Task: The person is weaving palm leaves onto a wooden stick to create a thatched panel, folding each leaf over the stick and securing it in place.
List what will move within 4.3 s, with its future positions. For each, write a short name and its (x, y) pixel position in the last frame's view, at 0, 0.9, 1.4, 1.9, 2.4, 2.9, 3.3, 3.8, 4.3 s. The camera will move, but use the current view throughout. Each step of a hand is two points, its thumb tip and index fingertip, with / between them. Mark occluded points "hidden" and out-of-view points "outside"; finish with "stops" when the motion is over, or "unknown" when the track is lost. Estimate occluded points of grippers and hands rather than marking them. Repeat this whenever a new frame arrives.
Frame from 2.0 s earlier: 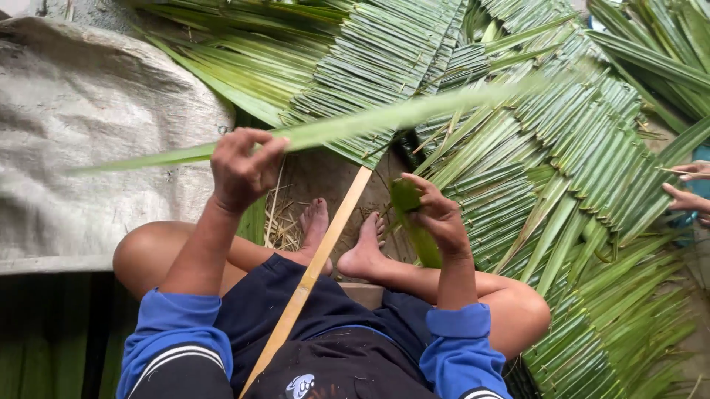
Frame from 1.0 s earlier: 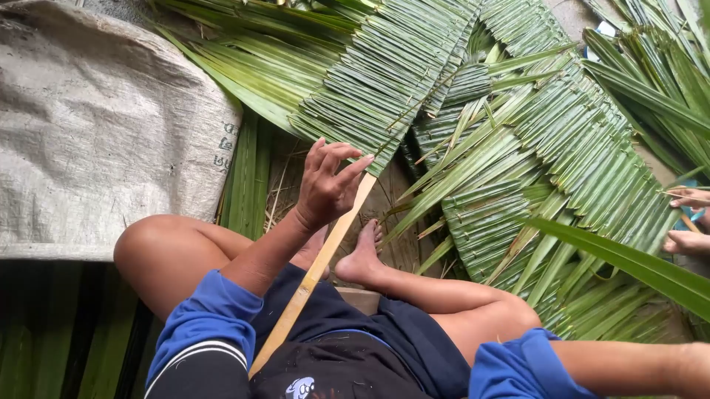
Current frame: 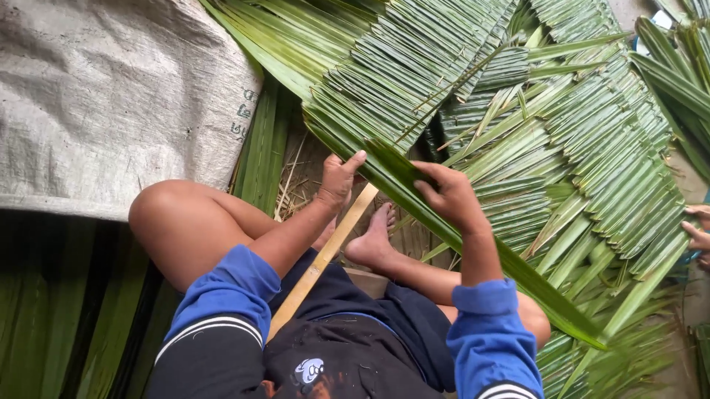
long green palm leaf: (444, 227) (445, 217) (419, 203) (418, 200) (415, 197) (417, 196) (416, 194) (397, 184) (378, 175)
green palm leaf: (397, 168) (357, 146) (364, 161) (365, 155) (364, 151) (374, 156) (387, 165) (389, 166) hidden
left hand: (362, 153)/(358, 149) (374, 167)/(367, 168) (331, 143)/(320, 147) (335, 132)/(325, 136) (339, 130)/(327, 135) (369, 145)/(354, 153) (383, 156)/(370, 159) stops
right hand: (417, 187)/(414, 173) (368, 156)/(365, 137) (405, 185)/(402, 170) (407, 181)/(406, 166) (408, 181)/(408, 166) (409, 178)/(408, 162) (410, 178)/(407, 163) (404, 179)/(403, 174) (389, 164)/(387, 174)

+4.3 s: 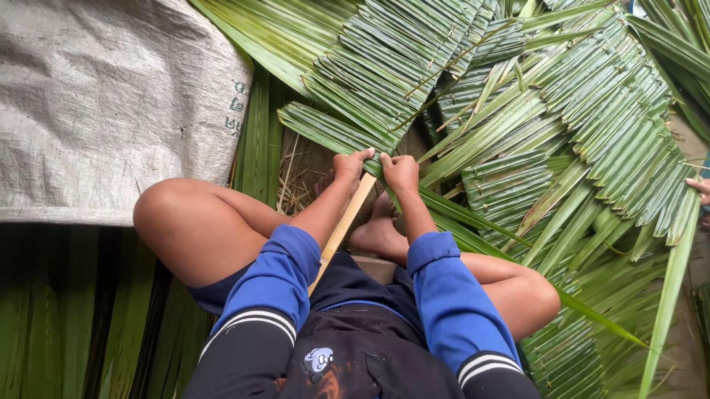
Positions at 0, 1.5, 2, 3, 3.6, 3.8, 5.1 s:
long green palm leaf: (375, 166) (345, 152) (259, 94) (230, 104) (231, 121) (231, 122) (242, 104)
left hand: (377, 151)/(363, 154) (336, 118)/(321, 131) (322, 103)/(303, 117) (313, 117)/(306, 134) (310, 120)/(305, 136) (310, 120)/(305, 136) (361, 125)/(348, 141)
right hand: (386, 155)/(384, 165) (383, 148)/(389, 148) (387, 149)/(392, 148) (399, 153)/(390, 148) (396, 152)/(390, 144) (396, 154)/(397, 146) (399, 144)/(398, 139)

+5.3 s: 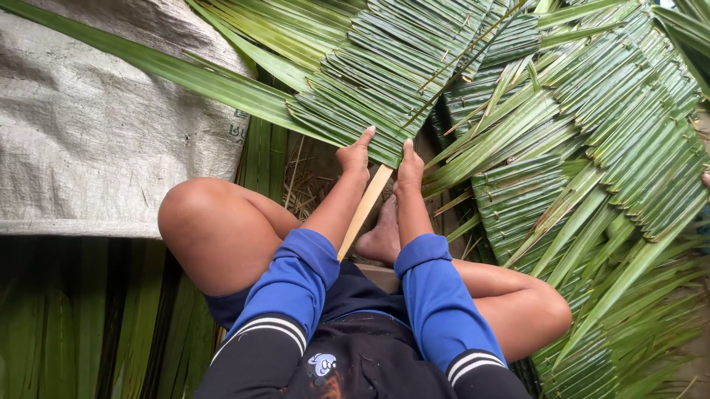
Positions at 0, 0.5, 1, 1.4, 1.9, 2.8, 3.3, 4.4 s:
long green palm leaf: (250, 100) (267, 91) (261, 87) (258, 86) (257, 83) (265, 92) stops
thatched leaf panel on a wooden stick: (402, 67) (403, 64) (408, 54) (411, 47) (409, 43) (401, 63) stops
thin stitching strip: (457, 69) (457, 69) (459, 76) (442, 86) (459, 37) (433, 119) (408, 99) (409, 118)
right hand: (413, 143)/(404, 144) (403, 143)/(398, 153) (426, 116)/(430, 111) (417, 99)/(423, 94) (435, 79)/(435, 78) (399, 139)/(400, 137) (394, 137)/(396, 139) (393, 144)/(396, 145)

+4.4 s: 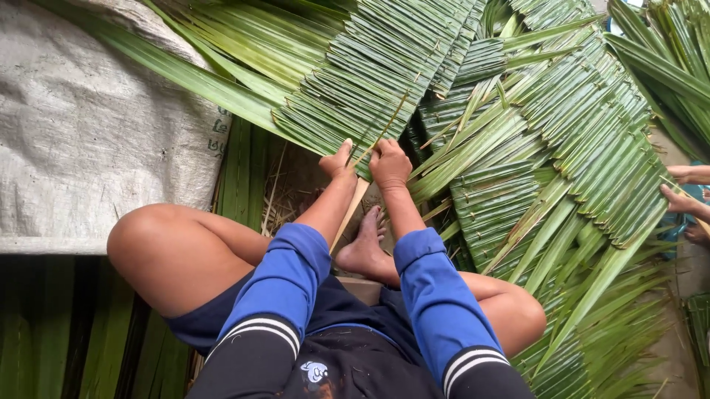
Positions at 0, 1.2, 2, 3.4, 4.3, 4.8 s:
long green palm leaf: (244, 103) (244, 84) (248, 89) (250, 87) (252, 93) (250, 94)
thatched leaf panel on a wooden stick: (379, 80) (381, 66) (383, 66) (384, 63) (385, 70) (381, 72)
thin stitching strip: (390, 122) (373, 140) (376, 138) (377, 138) (415, 134) (394, 117)
left hand: (348, 140)/(340, 152) (359, 107)/(346, 124) (359, 115)/(346, 131) (358, 126)/(345, 140) stops
right hand: (374, 152)/(377, 154) (380, 165)/(386, 148) (372, 152)/(377, 149) (387, 145)/(387, 142) (446, 115)/(444, 116) (398, 114)/(401, 110)

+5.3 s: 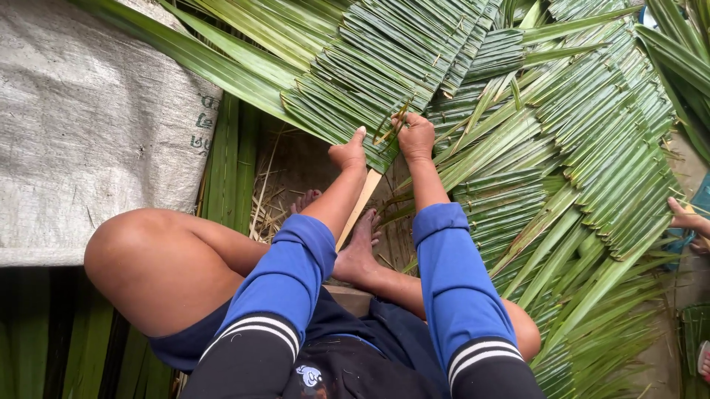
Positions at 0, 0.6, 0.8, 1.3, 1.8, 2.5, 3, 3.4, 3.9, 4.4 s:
long green palm leaf: (253, 89) (250, 94) (256, 94) (260, 94) (266, 86) (269, 99) (270, 88) (276, 90) (276, 92) (285, 89)
thatched leaf panel on a wooden stick: (388, 71) (389, 71) (393, 72) (396, 74) (406, 69) (401, 80) (399, 74) (408, 78) (408, 78) (430, 92)
thin stitching strip: (395, 122) (394, 115) (397, 119) (396, 119) (402, 116) (402, 120) (397, 121) (385, 107) (416, 107) (430, 96)
left hand: (364, 129)/(348, 143) (379, 134)/(366, 142) (378, 140)/(366, 144) (376, 137)/(364, 143) (379, 134)/(364, 143) (382, 136)/(368, 145) (374, 134)/(367, 148) (379, 133)/(365, 144) (378, 131)/(363, 140) (272, 160)/(253, 151)
right hand: (393, 122)/(394, 118) (385, 147)/(388, 144) (380, 148)/(384, 152) (375, 147)/(381, 148) (370, 159)/(382, 150) (373, 160)/(376, 149) (362, 182)/(362, 170) (377, 173)/(370, 189) (376, 178)/(365, 195) (418, 204)/(414, 205)

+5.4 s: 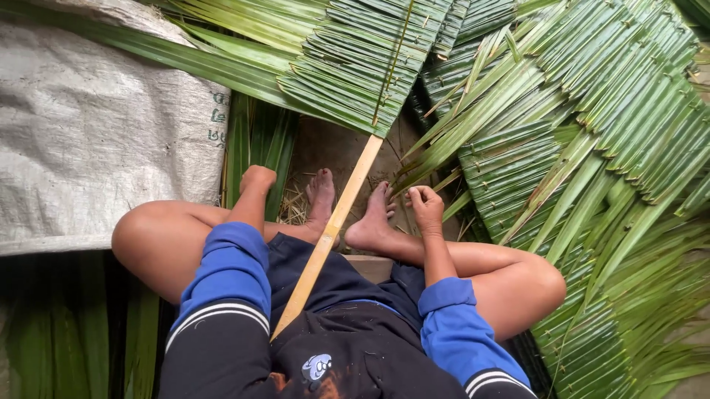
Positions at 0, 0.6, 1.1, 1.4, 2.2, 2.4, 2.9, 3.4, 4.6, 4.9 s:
long green palm leaf: (253, 144) (168, 109) (125, 139) (507, 136) outside outside (453, 183) (422, 173) (419, 190) (418, 194)
green palm leaf: hidden hidden hidden hidden (240, 137) (238, 141) (294, 72) (401, 132) (324, 128) (315, 132)
left hand: (262, 177)/(261, 177) (137, 128)/(147, 127) (275, 104)/(258, 76) (411, 75)/(460, 55) (247, 176)/(223, 155) (243, 173)/(233, 167) (290, 105)/(303, 93) (347, 176)/(352, 126) (360, 171)/(353, 160) (356, 168)/(352, 163)
right hand: (413, 190)/(410, 193) (412, 188)/(409, 190) (400, 173)/(401, 142) (526, 161)/(542, 148) (482, 219)/(513, 184) (644, 196)/(641, 171) (422, 169)/(420, 143) (392, 132)/(396, 138) (332, 139)/(334, 131) (324, 141)/(325, 132)

